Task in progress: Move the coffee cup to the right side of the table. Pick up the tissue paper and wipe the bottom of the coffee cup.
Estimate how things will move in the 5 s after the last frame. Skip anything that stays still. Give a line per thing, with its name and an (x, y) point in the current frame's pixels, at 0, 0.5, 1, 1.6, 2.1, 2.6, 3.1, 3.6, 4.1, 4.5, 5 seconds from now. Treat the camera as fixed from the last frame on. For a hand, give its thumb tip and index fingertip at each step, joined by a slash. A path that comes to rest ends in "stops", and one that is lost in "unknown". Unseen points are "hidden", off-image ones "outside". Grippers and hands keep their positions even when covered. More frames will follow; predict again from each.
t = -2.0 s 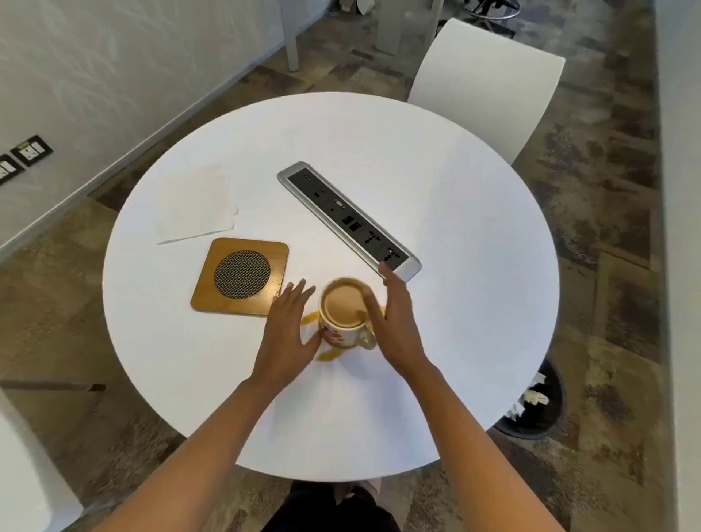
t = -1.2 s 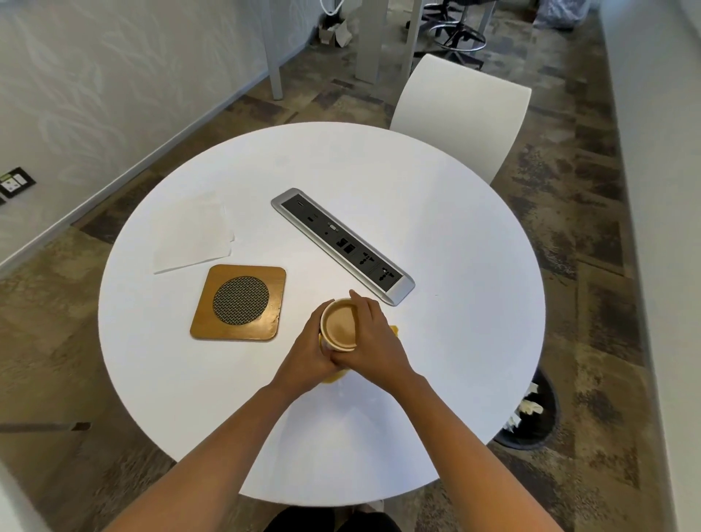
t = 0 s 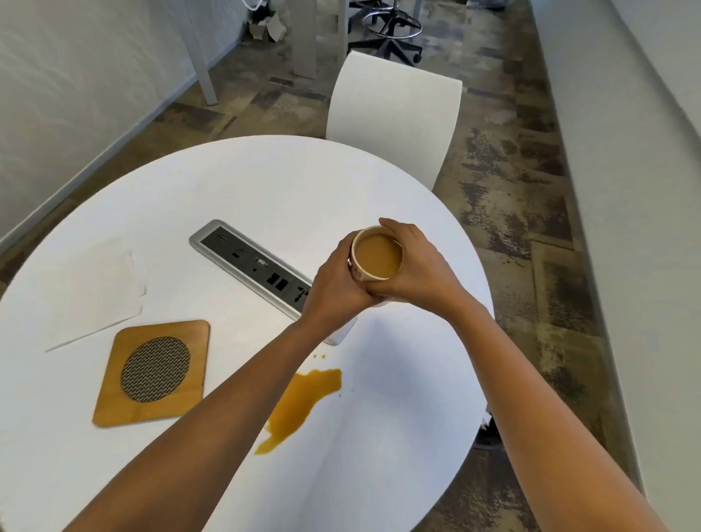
white coffee mug with red hearts: (377, 257) (396, 223) (394, 231) (393, 234) (403, 236) stops
white tissue paper: (93, 293) (93, 293) (93, 293) (93, 293) (93, 293) (93, 293) (93, 293) (100, 291) (94, 282) (81, 256) (212, 249)
left hand: (399, 293)/(378, 231) (420, 244)/(398, 201) (415, 246)/(396, 207) (407, 251)/(383, 207) (310, 228)/(307, 211) (103, 282)/(102, 266) (60, 318)/(30, 308) (66, 321)/(35, 316) (26, 292)/(24, 291) (36, 235)/(32, 231) (149, 201)/(147, 181)
right hand: (358, 283)/(379, 217) (388, 240)/(401, 189) (386, 240)/(399, 198) (386, 245)/(402, 193) (323, 205)/(325, 201) (126, 260)/(135, 254) (103, 296)/(127, 271) (106, 299)/(132, 275) (102, 282)/(126, 264) (85, 223)/(128, 173) (209, 227)/(218, 219)

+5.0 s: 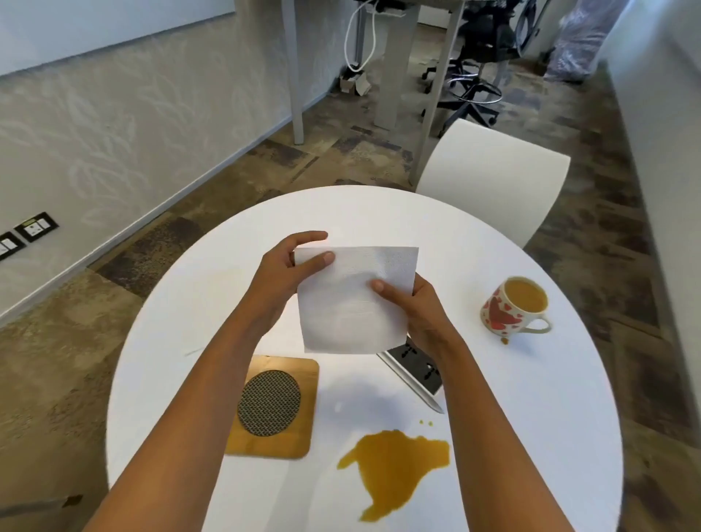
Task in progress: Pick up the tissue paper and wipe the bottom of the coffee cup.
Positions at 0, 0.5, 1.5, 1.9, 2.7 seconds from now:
white tissue paper: (354, 299) (427, 303) (512, 290) (579, 289) (563, 317)
left hand: (333, 255)/(329, 235) (405, 274)/(429, 277) (513, 281)/(550, 286) (515, 296)/(502, 274) (551, 321)/(522, 278)
right hand: (371, 283)/(369, 273) (470, 328)/(461, 283) (537, 295)/(534, 272) (601, 292)/(606, 277) (587, 322)/(587, 308)

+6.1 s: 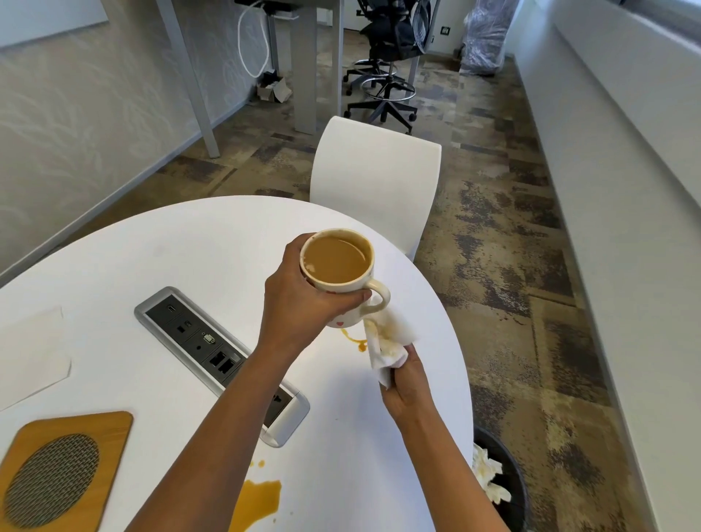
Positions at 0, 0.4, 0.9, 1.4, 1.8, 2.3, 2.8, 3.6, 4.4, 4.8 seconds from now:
white coffee mug with red hearts: (338, 274) (343, 277) (350, 285) (362, 284) (363, 285) (375, 287) (366, 286) (357, 281) (349, 274) (342, 272)
white tissue paper: (387, 340) (357, 343) (352, 346) (344, 360) (365, 348) (354, 350) (365, 352) (367, 350) (330, 355) (375, 319)
left hand: (374, 292)/(327, 234) (379, 294)/(330, 235) (386, 306)/(337, 244) (394, 309)/(352, 242) (399, 308)/(356, 246) (409, 313)/(367, 244) (398, 313)/(364, 245) (389, 306)/(353, 241) (382, 293)/(336, 234) (376, 291)/(327, 234)
right hand: (378, 351)/(378, 332) (378, 335)/(360, 327) (363, 322)/(365, 308) (348, 339)/(343, 326) (372, 327)/(368, 315) (356, 320)/(352, 311) (367, 329)/(357, 319) (381, 329)/(382, 333) (339, 340)/(344, 336) (388, 305)/(389, 285)

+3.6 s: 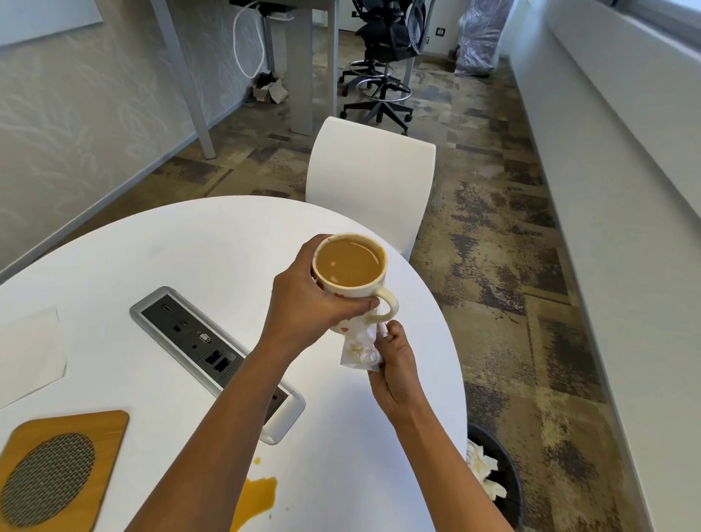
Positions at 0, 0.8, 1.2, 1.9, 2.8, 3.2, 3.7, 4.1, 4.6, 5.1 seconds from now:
white coffee mug with red hearts: (349, 277) (342, 271) (335, 269) (319, 270) (315, 270) (311, 268) (303, 269) stops
white tissue paper: (360, 347) (325, 352) (369, 316) (363, 320) (346, 360) (347, 345) (344, 349) (335, 360) (383, 352) (354, 345)
left hand: (381, 302)/(345, 238) (374, 289)/(328, 232) (368, 287)/(320, 232) (350, 285)/(306, 235) (343, 285)/(303, 239) (338, 282)/(297, 239) (331, 284)/(291, 241) (331, 286)/(289, 240) stops
right hand: (375, 326)/(375, 330) (333, 337)/(339, 333) (382, 302)/(383, 283) (354, 334)/(356, 316) (366, 368)/(346, 344) (364, 310)/(360, 286) (368, 333)/(347, 308) (353, 371)/(336, 336) (400, 359)/(383, 334) (363, 355)/(356, 331)

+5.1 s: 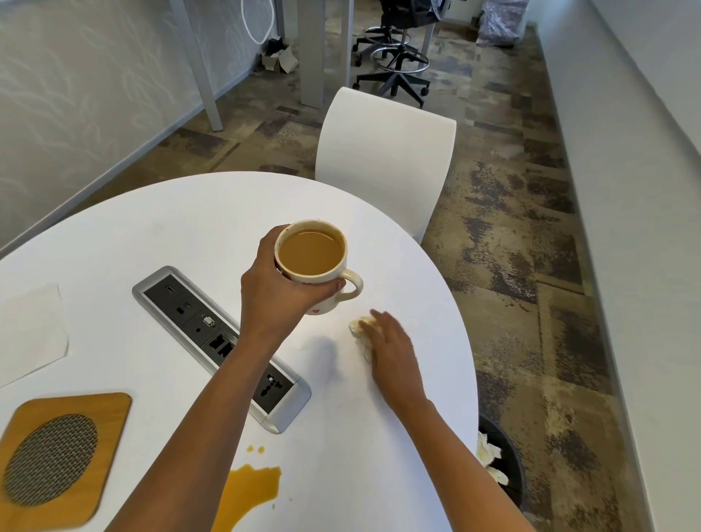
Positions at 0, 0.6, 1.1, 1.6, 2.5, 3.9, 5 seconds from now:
white coffee mug with red hearts: (312, 262) (306, 257) (305, 254) (311, 258) (325, 259) (340, 267) (355, 290)
white tissue paper: (363, 335) (350, 329) (305, 347) (387, 332) (324, 408) (400, 297) (513, 355)
left hand: (347, 280)/(298, 225) (337, 273)/(292, 223) (336, 271)/(291, 221) (345, 276)/(300, 224) (358, 278)/(316, 226) (368, 285)/(331, 242) (383, 311)/(347, 266)
right hand: (373, 346)/(365, 320) (365, 353)/(348, 329) (331, 365)/(302, 348) (401, 365)/(384, 325) (358, 423)/(325, 416) (411, 328)/(396, 294) (520, 365)/(528, 353)

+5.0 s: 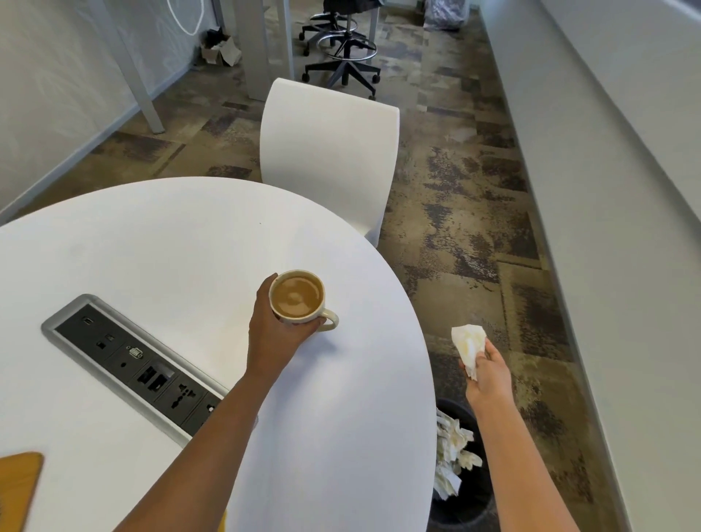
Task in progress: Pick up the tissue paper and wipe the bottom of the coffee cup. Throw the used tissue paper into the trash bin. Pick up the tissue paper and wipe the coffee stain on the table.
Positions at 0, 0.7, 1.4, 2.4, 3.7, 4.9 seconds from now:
white tissue paper: (469, 347) (486, 391) (498, 441) (473, 471) hidden hidden
left hand: (328, 321)/(285, 276) (357, 359)/(351, 325) (397, 376)/(396, 348) (387, 377)/(388, 353) outside outside
right hand: (476, 356)/(484, 342) (489, 408)/(497, 393) (508, 454)/(504, 443) (503, 417)/(501, 421) outside outside

